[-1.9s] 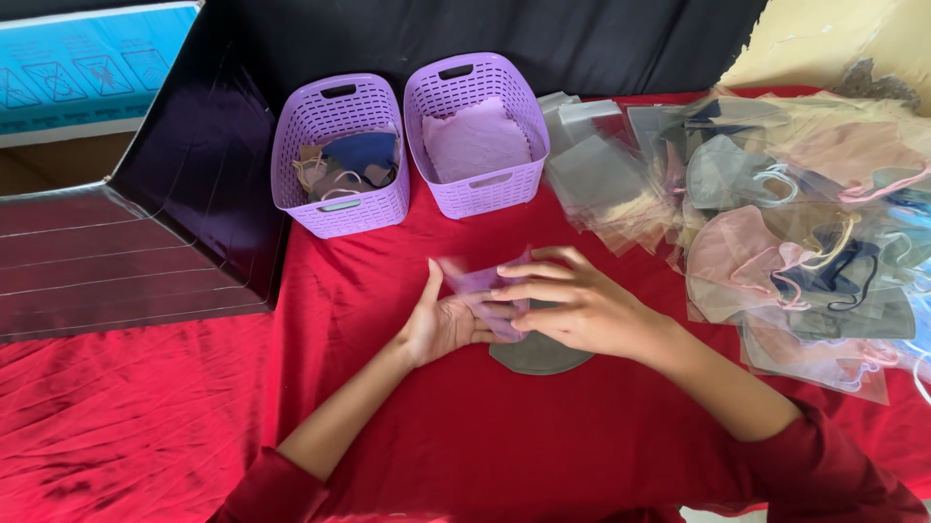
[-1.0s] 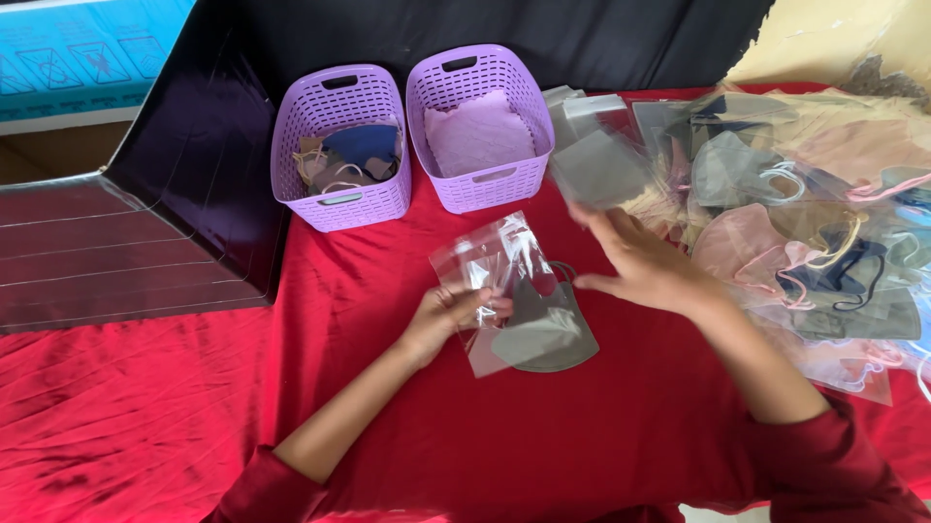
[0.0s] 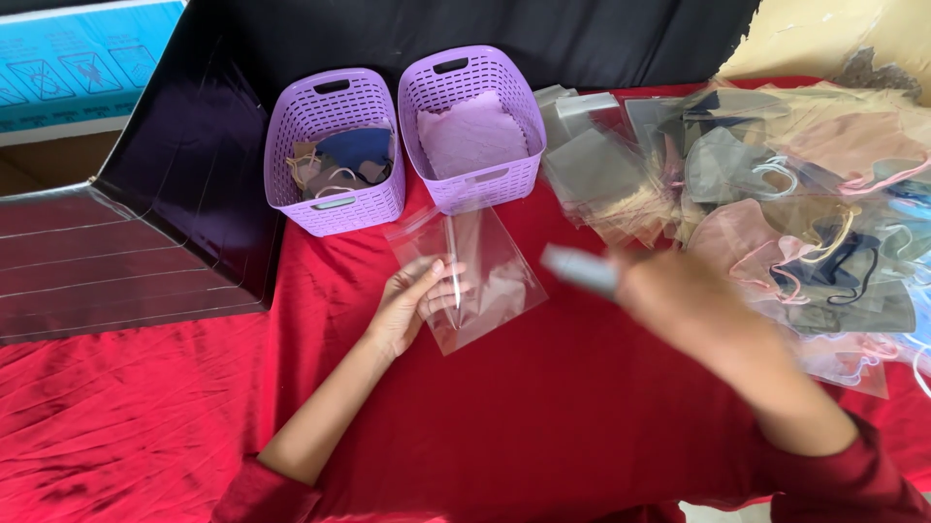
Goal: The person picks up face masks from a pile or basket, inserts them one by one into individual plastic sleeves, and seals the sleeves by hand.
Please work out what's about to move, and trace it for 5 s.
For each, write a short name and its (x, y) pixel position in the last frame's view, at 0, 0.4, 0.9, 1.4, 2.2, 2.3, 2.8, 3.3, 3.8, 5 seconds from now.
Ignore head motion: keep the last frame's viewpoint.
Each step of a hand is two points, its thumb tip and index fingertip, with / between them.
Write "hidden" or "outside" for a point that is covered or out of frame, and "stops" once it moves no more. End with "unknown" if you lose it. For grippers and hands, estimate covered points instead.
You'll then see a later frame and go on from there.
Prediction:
grey face mask: (582, 270) (608, 210) (597, 205) (560, 273) (566, 366) (563, 374) (545, 388) (534, 370) (539, 367) (527, 389)
clear plastic sleeve: (467, 276) (503, 302) (536, 345) (551, 361) (542, 380) (539, 383) (530, 402) (528, 380) stops
left hand: (441, 265)/(450, 257) (479, 302)/(490, 289) (511, 355)/(522, 335) (522, 377)/(534, 350) (520, 381)/(530, 368) (515, 381)/(523, 371) (523, 362)/(507, 374) (516, 340)/(513, 355) (513, 346)/(512, 355) (512, 345)/(515, 347)
right hand: (629, 284)/(624, 275) (685, 209)/(693, 201) (662, 178)/(669, 177) (615, 243)/(594, 235) (580, 314)/(558, 316) (574, 321)/(554, 326) (534, 337)/(529, 339) (533, 322)/(528, 312) (542, 314)/(533, 313) (512, 329)/(491, 300)

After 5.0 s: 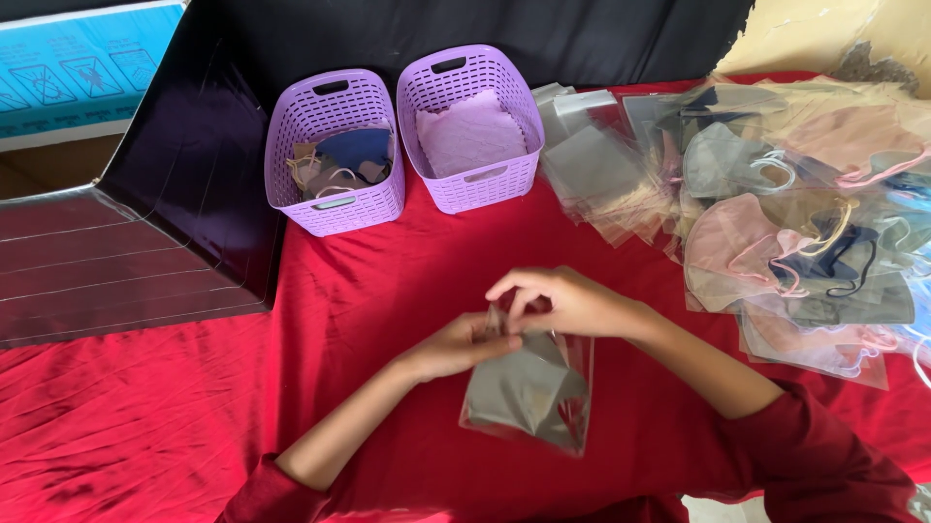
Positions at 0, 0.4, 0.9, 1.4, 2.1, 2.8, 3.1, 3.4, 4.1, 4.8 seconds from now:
grey face mask: (527, 384) (468, 275) (473, 273) (627, 186) (750, 158) (881, 128) stops
clear plastic sleeve: (528, 378) (458, 268) (462, 264) (624, 182) (748, 156) (878, 129) stops
blue face mask: (354, 145) (354, 145) (354, 145) (354, 145) (354, 145) (354, 145) (354, 145) (367, 140) (340, 112) (549, 293)
left hand: (512, 342)/(515, 345) (482, 289)/(450, 239) (495, 305)/(476, 261) (508, 318)/(496, 262) (509, 321)/(498, 265) (488, 291)/(478, 248) (354, 140)/(347, 127) (354, 158)/(358, 156) (344, 115)/(327, 117) (524, 356)/(530, 336)
right hand: (511, 326)/(491, 298) (501, 299)/(485, 257) (508, 276)/(500, 244) (673, 170)/(696, 122) unknown

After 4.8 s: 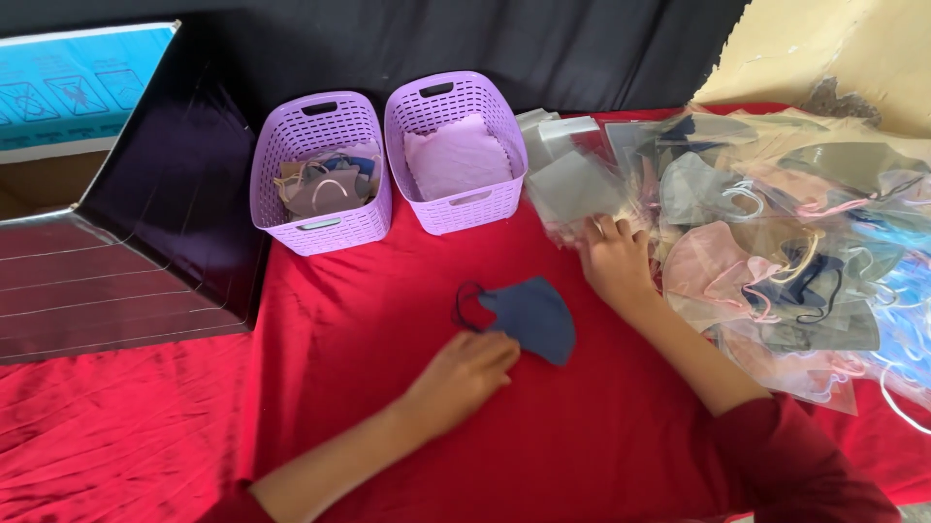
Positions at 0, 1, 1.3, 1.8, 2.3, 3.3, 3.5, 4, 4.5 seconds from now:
blue face mask: (529, 318) (553, 368) (553, 368) (553, 368) (553, 368) (576, 331) (574, 273) (587, 289) (562, 332)
clear plastic sleeve: (585, 203) (548, 236) (468, 337) (475, 439) (494, 390) (493, 376) (492, 374) (496, 377) (502, 403)
left hand: (507, 378)/(513, 358) (460, 318)/(516, 329) (415, 294)/(507, 323) (431, 309)/(505, 363) (487, 358)/(492, 351) (482, 344)/(485, 335) (481, 345)/(486, 332) (483, 360)/(492, 338) (491, 377)/(501, 352)
right hand: (582, 244)/(588, 225) (556, 252)/(546, 252) (528, 346)/(514, 347) (545, 391)/(533, 392) (541, 312)/(528, 291) (577, 320)/(544, 276) (576, 261)/(566, 229) (599, 249)/(592, 238) (562, 289)/(552, 292)

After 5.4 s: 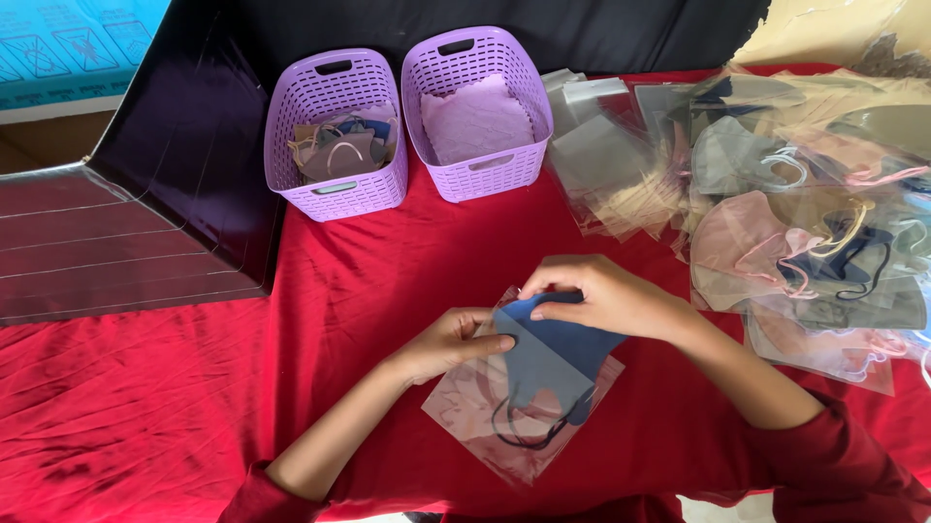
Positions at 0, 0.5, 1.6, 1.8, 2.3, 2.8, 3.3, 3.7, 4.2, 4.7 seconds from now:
blue face mask: (556, 356) (542, 359) (519, 377) (515, 377) (511, 380) (487, 305) (487, 300) (511, 299) (844, 64) (850, 83)
clear plastic sleeve: (522, 389) (523, 390) (525, 387) (523, 385) (522, 380) (489, 298) (475, 289) (504, 286) (833, 66) (841, 84)
left hand: (515, 341)/(528, 329) (512, 342)/(519, 336) (516, 341)/(525, 334) (520, 339)/(528, 332) (517, 337)/(525, 327) (473, 269)/(443, 236) (505, 317)/(479, 263) (483, 293)/(467, 244) (483, 294)/(468, 246) (492, 303)/(474, 252)
right hand: (532, 313)/(525, 298) (543, 307)/(535, 299) (520, 310)/(501, 285) (526, 308)/(506, 273) (522, 312)/(499, 274) (525, 264)/(503, 241) (503, 311)/(505, 258) (542, 267)/(541, 214) (920, 73)/(926, 55) (820, 113)/(833, 90)

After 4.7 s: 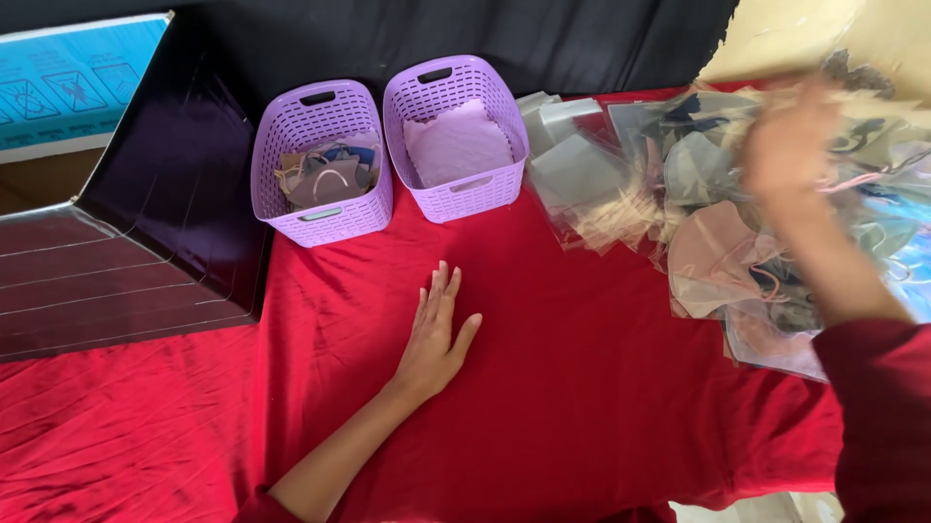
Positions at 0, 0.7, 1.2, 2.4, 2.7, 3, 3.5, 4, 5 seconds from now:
blue face mask: (795, 99) (800, 129) stops
clear plastic sleeve: (787, 101) (798, 130) stops
pale pink face mask: (324, 183) (324, 183) (338, 180) (316, 139) (339, 85) (466, 196) (556, 352) stops
clear plastic sleeve: hidden hidden hidden hidden hidden (586, 188) (592, 202) (461, 306) (487, 336)
left hand: (477, 318)/(458, 270) (341, 200)/(335, 185) (328, 200)/(324, 193) (293, 116)/(283, 114) (310, 90)/(305, 79) (467, 199)/(478, 193) (493, 360)/(538, 351) (431, 260)/(501, 302) (475, 297)/(495, 301)
right hand: (777, 126)/(788, 104) (504, 339)/(484, 302) (506, 339)/(486, 304) (507, 336)/(484, 296) (516, 313)/(500, 283) (581, 235)/(585, 207) (597, 228)/(598, 221) (519, 312)/(505, 309) (520, 311)/(509, 255)

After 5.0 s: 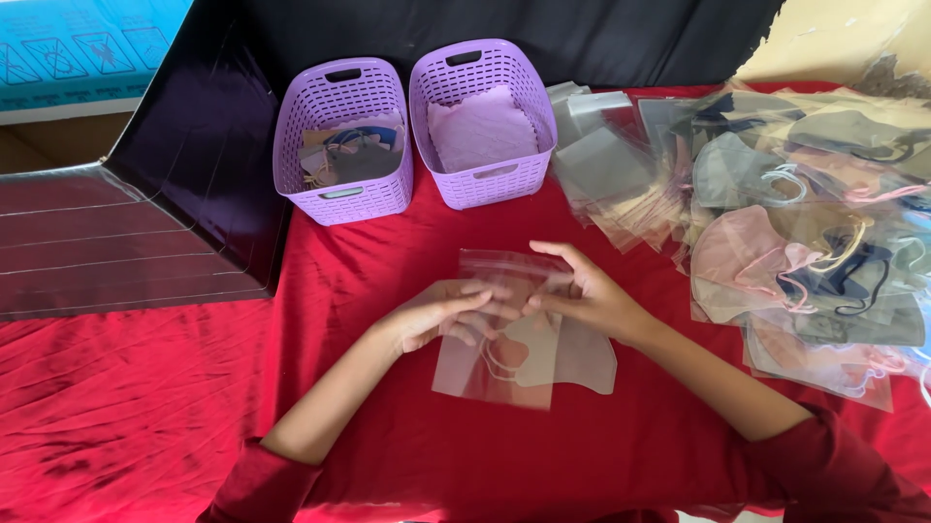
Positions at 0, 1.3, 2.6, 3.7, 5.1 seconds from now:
pale pink face mask: (567, 354) (612, 251) (524, 299) (492, 334) (482, 293)
clear plastic sleeve: (502, 328) (497, 334) (494, 348) (498, 344) (476, 289)
left hand: (492, 288)/(511, 293) (491, 319)/(503, 301) (493, 319)/(497, 309) (487, 315)/(492, 303) (498, 303)/(477, 252)
right hand: (537, 306)/(529, 247) (619, 197)/(602, 194) (487, 267)/(486, 264) (471, 292)/(437, 261) (488, 301)/(480, 255)

